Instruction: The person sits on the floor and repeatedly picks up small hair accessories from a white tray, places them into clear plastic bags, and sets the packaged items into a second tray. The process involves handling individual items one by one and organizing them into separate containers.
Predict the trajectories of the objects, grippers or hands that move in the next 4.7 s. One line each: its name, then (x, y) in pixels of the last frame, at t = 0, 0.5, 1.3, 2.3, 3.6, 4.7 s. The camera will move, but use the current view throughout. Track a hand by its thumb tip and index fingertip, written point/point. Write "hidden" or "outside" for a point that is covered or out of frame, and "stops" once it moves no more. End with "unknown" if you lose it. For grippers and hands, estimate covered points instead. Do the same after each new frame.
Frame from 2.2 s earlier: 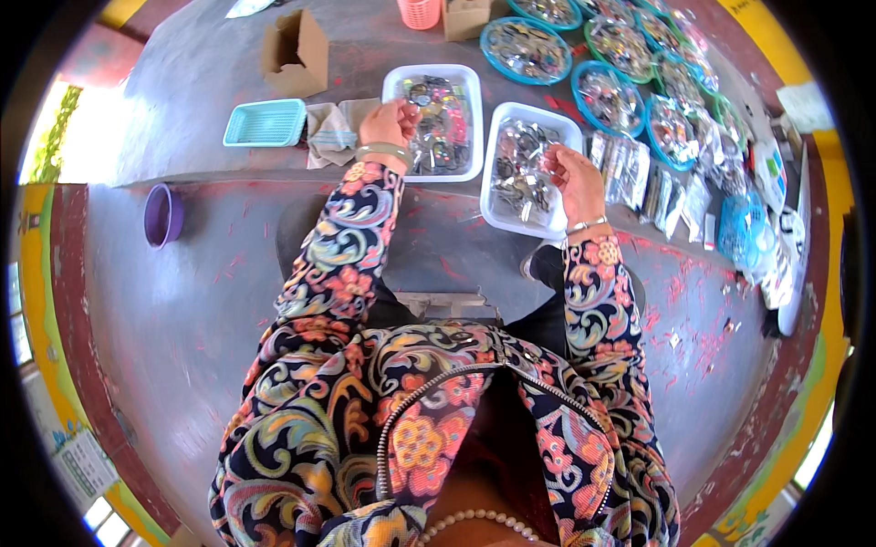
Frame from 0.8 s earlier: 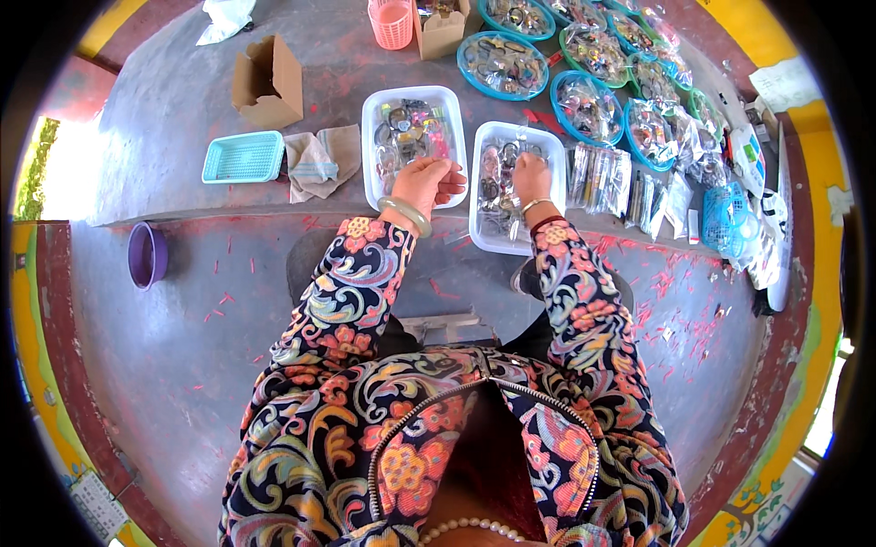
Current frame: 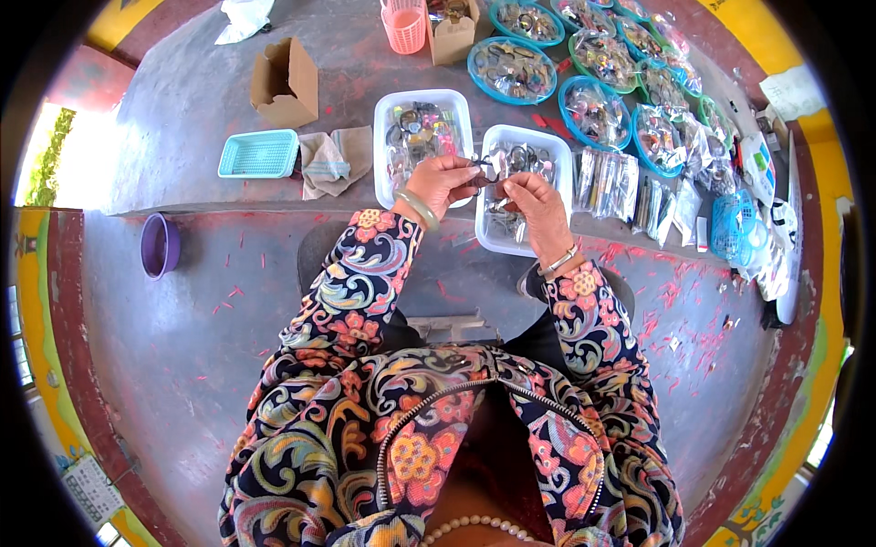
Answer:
black looped band accessory: (489, 170) (496, 190) (494, 193) (494, 200) stops
small clear plastic bag: (472, 175) (483, 196) (482, 198) (482, 196) (478, 183) (474, 218)
left hand: (472, 170)/(475, 168) (485, 182)/(490, 185) (486, 184)/(491, 185) (487, 181)/(489, 185) (487, 189)/(489, 184) (493, 198)/(492, 193)

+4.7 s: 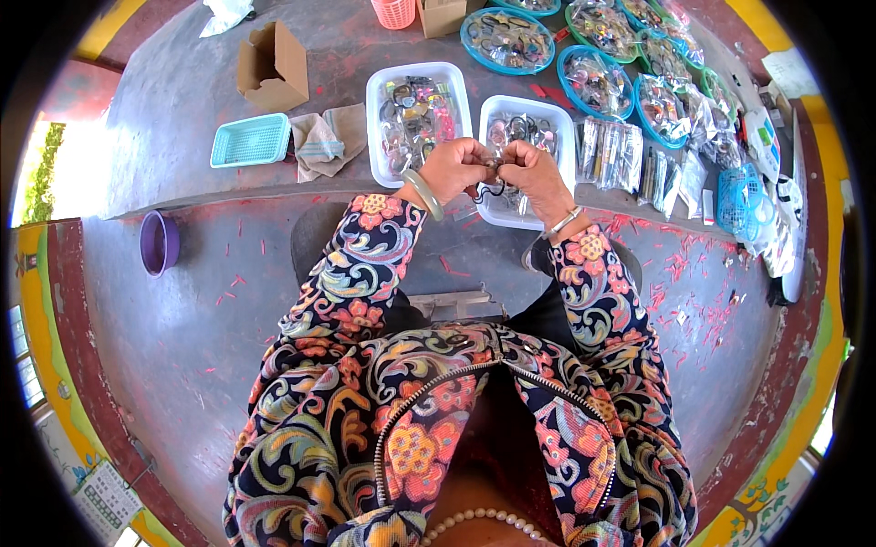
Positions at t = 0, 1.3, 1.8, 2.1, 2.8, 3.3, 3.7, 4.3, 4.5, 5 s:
black looped band accessory: (491, 179) (496, 175) (488, 151) (490, 156) (492, 157) (493, 156) (489, 152) (397, 133) hidden hidden
small clear plastic bag: (474, 191) (482, 182) (482, 162) (483, 164) (486, 162) (488, 162) (482, 158) (402, 135) hidden hidden
left hand: (493, 170)/(491, 165) (488, 158)/(488, 164) (481, 152)/(482, 152) (481, 156)/(484, 155) (482, 148)/(485, 150) (476, 144)/(481, 151) (474, 146)/(477, 149) (392, 135)/(394, 134) (404, 153)/(405, 151) (421, 142)/(418, 142)
right hand: (501, 169)/(501, 166) (509, 153)/(506, 152) (521, 141)/(520, 143) (515, 145)/(515, 149) (519, 142)/(510, 141) (522, 138)/(510, 143) (521, 145)/(514, 149) (527, 149)/(518, 146) (524, 153)/(513, 151) (536, 149)/(525, 146)

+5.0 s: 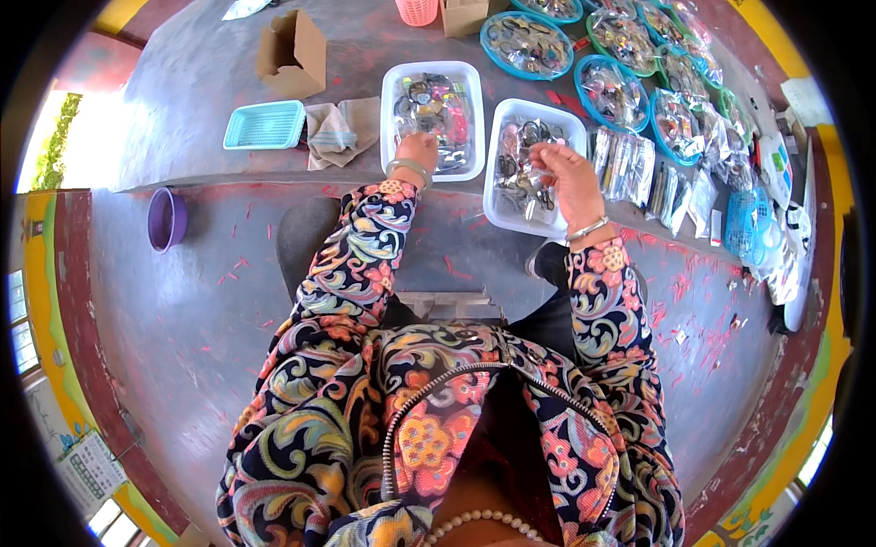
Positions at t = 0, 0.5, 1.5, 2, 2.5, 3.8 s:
black strap accessory: hidden hidden (537, 163) (503, 145) (511, 160) (499, 153)
small clear plastic bag: (427, 139) (488, 150) (472, 168) (491, 173) (492, 189) (492, 182)
left hand: (433, 139)/(430, 139) (481, 140)/(488, 142) (477, 149)/(482, 154) (497, 166)/(498, 167) (501, 178)/(503, 177) (498, 170)/(496, 174)
right hand: (546, 153)/(536, 150) (560, 172)/(559, 174) (542, 173)/(540, 177) (511, 160)/(507, 156) (521, 157)/(519, 154) (510, 156)/(507, 159)

